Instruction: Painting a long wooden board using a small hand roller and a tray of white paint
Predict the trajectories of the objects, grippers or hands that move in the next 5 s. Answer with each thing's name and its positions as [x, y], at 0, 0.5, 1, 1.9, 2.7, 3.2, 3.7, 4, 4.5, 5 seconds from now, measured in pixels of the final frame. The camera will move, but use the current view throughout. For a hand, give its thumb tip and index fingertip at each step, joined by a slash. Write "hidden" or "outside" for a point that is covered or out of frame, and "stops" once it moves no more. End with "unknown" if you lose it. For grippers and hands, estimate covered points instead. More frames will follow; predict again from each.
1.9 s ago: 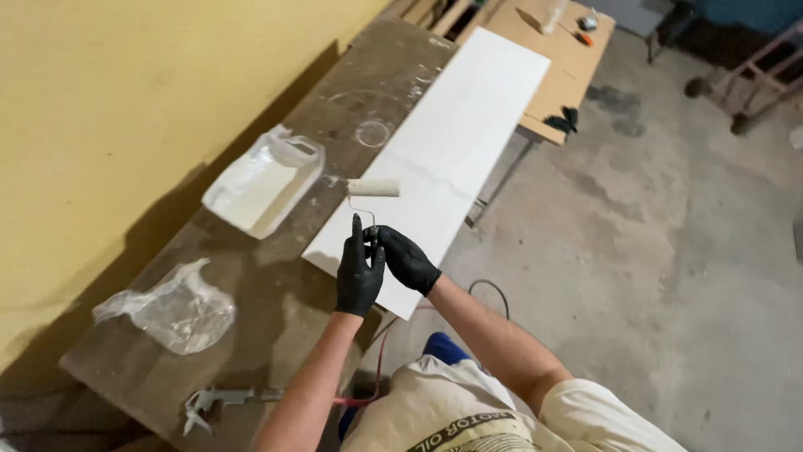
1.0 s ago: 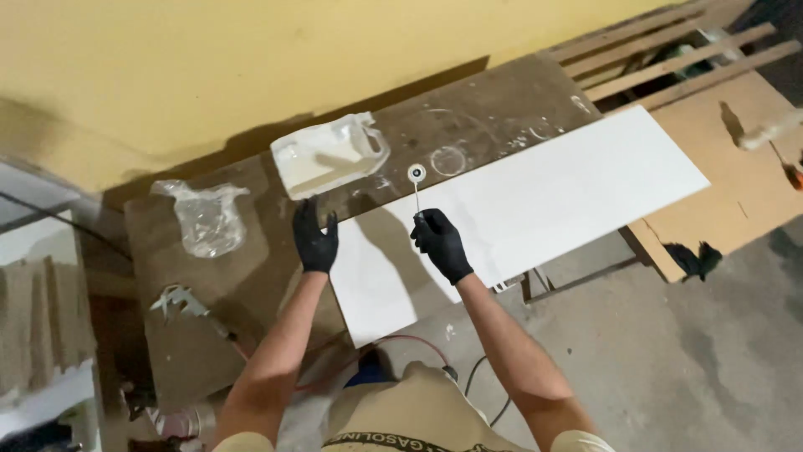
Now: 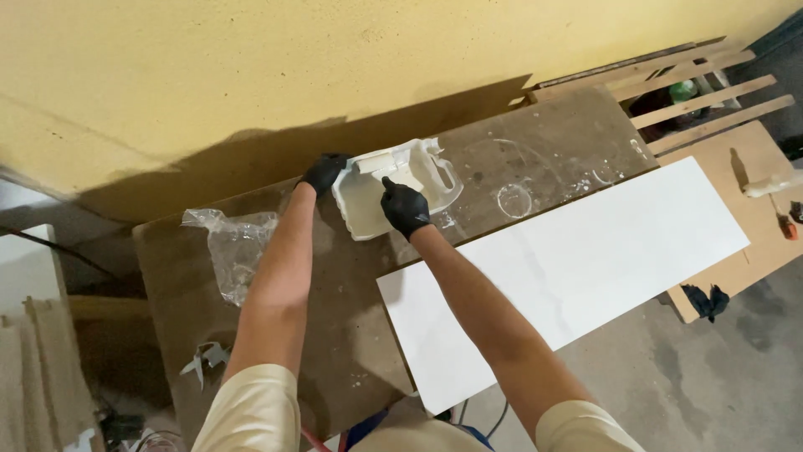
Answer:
small paint roller: [375, 164] [373, 166] [375, 168] [378, 165] [388, 166] [518, 251] [588, 271] [628, 245] [639, 230] [676, 216]
left hand: [354, 155]/[349, 158] [352, 157]/[347, 159] [355, 158]/[350, 154] [360, 161]/[350, 164] [359, 164]/[355, 160] [461, 285]/[462, 275] [548, 303]/[565, 284] [596, 260]/[605, 249] [613, 237]/[627, 230] [649, 224]/[661, 218]
right hand: [387, 192]/[385, 175] [385, 194]/[383, 176] [386, 197]/[385, 181] [390, 194]/[388, 178] [403, 197]/[402, 182] [510, 299]/[504, 293] [553, 305]/[550, 295] [590, 321]/[584, 316] [621, 305]/[612, 301] [622, 293]/[628, 262]

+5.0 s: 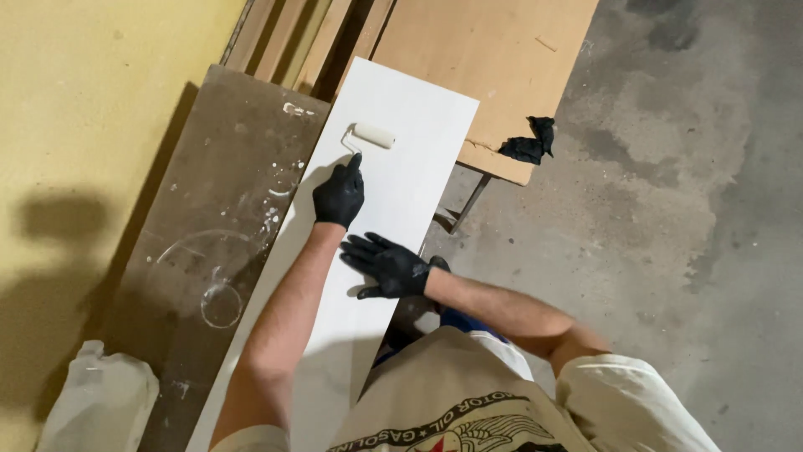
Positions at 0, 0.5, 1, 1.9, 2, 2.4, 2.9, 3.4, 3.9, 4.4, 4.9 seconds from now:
small paint roller: [371, 137] [352, 169] [373, 112] [338, 155] [326, 189] [353, 87] [334, 145] [340, 114] [356, 81] [409, 128] [454, 104]
left hand: [357, 171]/[361, 154] [336, 207]/[341, 188] [360, 141]/[360, 129] [322, 190]/[328, 175] [308, 226]/[315, 209] [340, 113]/[340, 106] [317, 176]/[323, 160] [323, 144]/[328, 135] [341, 110]/[344, 98] [385, 188]/[366, 158] [415, 236]/[417, 209]
right hand: [358, 294]/[341, 257] [417, 231]/[426, 239] [369, 262]/[381, 270] [374, 252]/[388, 265] [376, 253]/[390, 265] [373, 256]/[386, 269] [372, 255]/[385, 269] [369, 256]/[384, 270] [368, 256]/[385, 270] [392, 174]/[392, 170] [490, 117]/[485, 106]

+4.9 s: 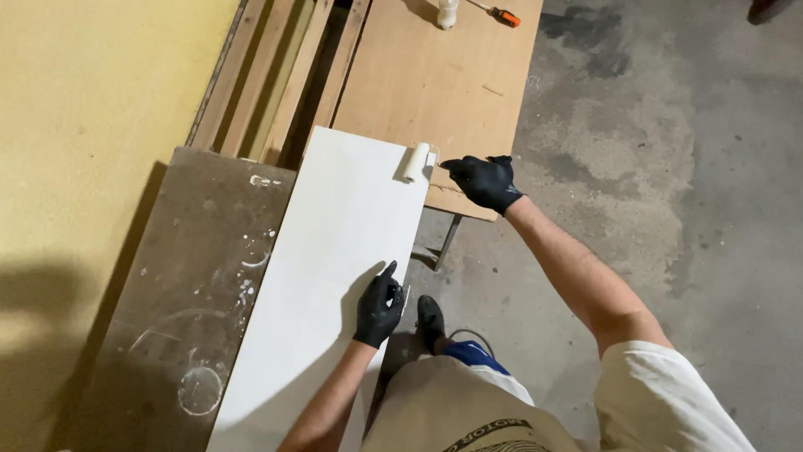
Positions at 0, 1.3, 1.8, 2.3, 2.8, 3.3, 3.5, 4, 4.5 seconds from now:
small paint roller: [417, 162] [366, 141] [357, 141] [382, 146] [414, 152] [439, 160] [424, 159] [384, 230] [371, 255]
left hand: [396, 289]/[394, 262] [402, 293]/[396, 263] [400, 292]/[395, 260] [402, 292]/[395, 262] [391, 293]/[390, 266] [393, 294]/[392, 267] [392, 295]/[392, 268] [395, 291]/[376, 265] [356, 298]/[359, 275]
right hand: [452, 171]/[446, 162] [399, 149]/[392, 141] [390, 141]/[385, 135] [417, 149]/[414, 143] [460, 164]/[457, 155] [467, 186]/[473, 173] [458, 186]/[461, 168] [397, 273]/[391, 266] [388, 333]/[380, 334]

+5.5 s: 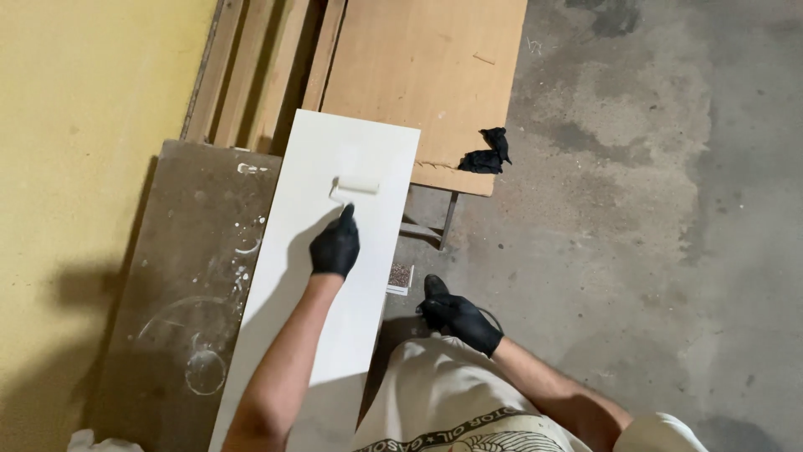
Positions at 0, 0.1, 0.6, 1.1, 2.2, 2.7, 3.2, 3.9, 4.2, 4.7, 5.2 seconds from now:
small paint roller: [356, 186] [359, 151] [340, 245] [330, 210] [361, 259] [380, 169] [383, 179] [374, 226] [393, 129] [346, 324] [379, 189]
left hand: [351, 225]/[349, 204] [360, 186]/[356, 169] [327, 288]/[327, 266] [322, 246]/[321, 230] [346, 302]/[349, 281] [373, 202]/[372, 184] [374, 213]/[375, 194] [366, 263]/[367, 245] [388, 155]/[388, 144] [335, 368]/[335, 353] [371, 215]/[374, 202]
right hand: [420, 308]/[418, 309] [425, 322]/[423, 295] [419, 312]/[415, 293] [417, 302]/[412, 300] [423, 313]/[417, 308] [443, 316]/[436, 314] [451, 313]/[448, 309] [461, 306]/[453, 309] [471, 300]/[461, 304] [455, 349]/[450, 348] [467, 337]/[462, 338]

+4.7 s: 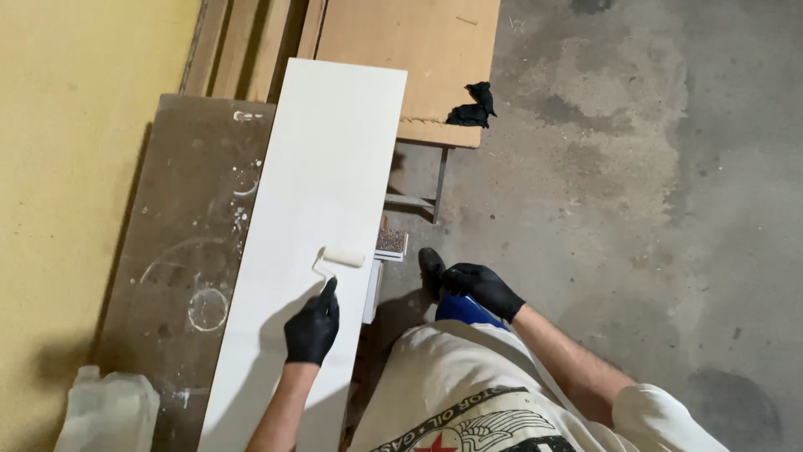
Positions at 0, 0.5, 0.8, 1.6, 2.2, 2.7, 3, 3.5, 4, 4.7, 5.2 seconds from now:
small paint roller: [343, 257] [370, 132] [376, 117] [372, 130] [337, 252] [344, 129] [341, 156] [325, 219] [313, 142] [299, 142] [282, 281]
left hand: [333, 297]/[332, 285] [363, 157]/[366, 147] [368, 139]/[372, 133] [366, 158]/[367, 147] [325, 294]/[328, 273] [335, 154]/[338, 144] [331, 180]/[332, 169] [322, 254]/[320, 239] [305, 167]/[309, 158] [292, 170]/[292, 162] [278, 322]/[274, 304]
right hand: [448, 272]/[443, 274] [459, 264]/[454, 268] [479, 259]/[471, 263] [469, 285]/[463, 289] [451, 285]/[444, 287] [431, 278]/[426, 275] [435, 262]/[431, 261] [427, 286]/[420, 279] [444, 261]/[436, 265] [437, 275]/[431, 276] [435, 276]/[430, 277]

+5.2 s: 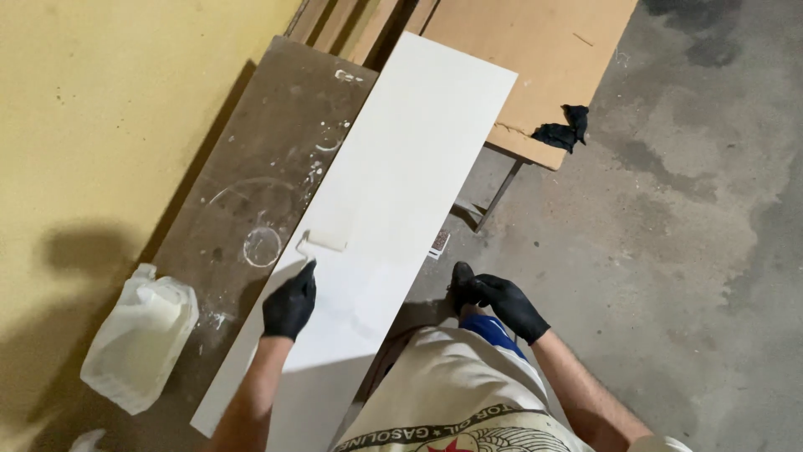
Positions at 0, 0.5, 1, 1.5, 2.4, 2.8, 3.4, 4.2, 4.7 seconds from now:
small paint roller: [326, 241] [351, 133] [305, 259] [367, 95] [290, 258] [276, 284] [379, 77] [323, 219] [316, 237]
left hand: [312, 278]/[312, 260] [343, 160]/[340, 152] [290, 298]/[293, 282] [349, 119]/[357, 112] [277, 290]/[279, 273] [266, 315]/[267, 298] [362, 99]/[371, 93] [309, 254]/[313, 239] [299, 269]/[304, 257]
right hand: [474, 281]/[467, 281] [474, 286]/[466, 289] [467, 294]/[455, 291] [486, 290]/[473, 292] [447, 318]/[443, 317] [434, 344]/[432, 337] [496, 304]/[483, 307] [469, 309]/[462, 311] [441, 334]/[443, 328]

